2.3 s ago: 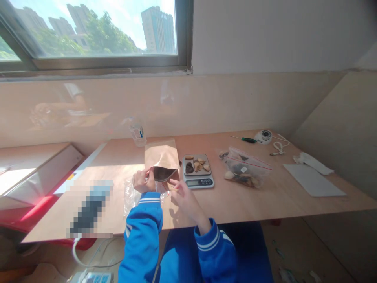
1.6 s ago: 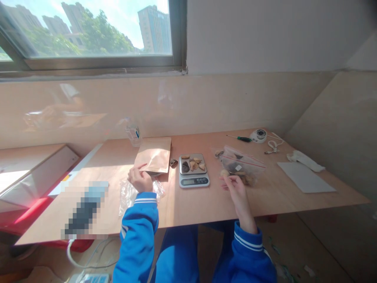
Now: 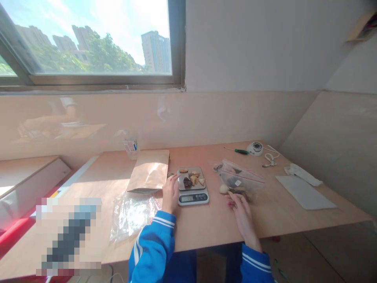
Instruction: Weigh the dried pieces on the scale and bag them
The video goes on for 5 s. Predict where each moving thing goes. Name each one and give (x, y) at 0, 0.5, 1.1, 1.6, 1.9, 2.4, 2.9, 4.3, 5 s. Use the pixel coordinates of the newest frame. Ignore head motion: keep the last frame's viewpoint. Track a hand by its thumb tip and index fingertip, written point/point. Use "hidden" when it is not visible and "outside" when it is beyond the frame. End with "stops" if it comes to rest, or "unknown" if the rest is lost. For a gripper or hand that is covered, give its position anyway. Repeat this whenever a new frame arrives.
small clear zip bag with red seal: (134, 215) (134, 215) (134, 215) (134, 215) (134, 215) (134, 215) (134, 215) (133, 212) (166, 216)
dark jagged dried piece: (172, 174) (170, 172) (171, 170) (184, 172) stops
left hand: (178, 182)/(180, 175) (169, 177)/(168, 171) (173, 176)/(169, 169) (178, 178)/(183, 174) (168, 184)/(173, 180) (167, 188)/(174, 185) (167, 187)/(174, 184) (149, 205)/(148, 216) (185, 212)/(186, 214)
right hand: (233, 195)/(232, 197) (233, 195)/(232, 197) (233, 195)/(232, 197) (231, 195)/(229, 195) (231, 195)/(229, 195) (231, 195)/(229, 195) (231, 196)/(230, 196) (206, 202)/(201, 201) (188, 207)/(188, 207)

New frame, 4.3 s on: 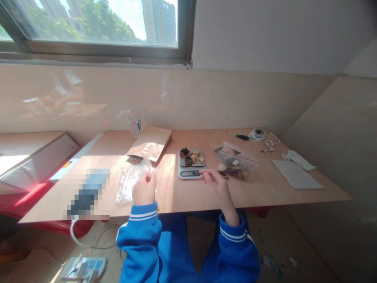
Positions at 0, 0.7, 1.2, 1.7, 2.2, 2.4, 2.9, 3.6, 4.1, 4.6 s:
small clear zip bag with red seal: (140, 173) (171, 169) (184, 167) (180, 161) (166, 169) (166, 167) (171, 168) (168, 170) (170, 169) (168, 174)
bunch of pale dried slices: (197, 158) (197, 158) (197, 158) (197, 158) (193, 158) (195, 159) (193, 154) (172, 159) (175, 160) (169, 174)
left hand: (152, 175)/(152, 184) (185, 180)/(186, 183) (171, 176)/(172, 187) (167, 163)/(168, 173) (164, 164)/(164, 178) (165, 165)/(168, 176) (170, 164)/(174, 176) (173, 166)/(178, 177) (173, 168)/(178, 176) (163, 168)/(171, 173)
right hand: (205, 173)/(200, 173) (188, 176)/(188, 177) (198, 173)/(199, 178) (200, 162)/(199, 155) (193, 161)/(190, 155) (195, 161)/(192, 156) (194, 156)/(195, 151) (176, 161)/(173, 155) (175, 161)/(173, 155) (183, 156)/(182, 149)

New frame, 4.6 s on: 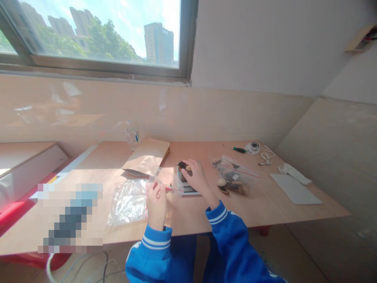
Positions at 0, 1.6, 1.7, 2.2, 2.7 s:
dark round dried piece: (186, 174) (172, 192) (175, 199) stops
right hand: (183, 171)/(182, 164) (166, 165)/(165, 168) (174, 160)/(171, 163) (181, 168)/(182, 164) (190, 166)/(186, 164)

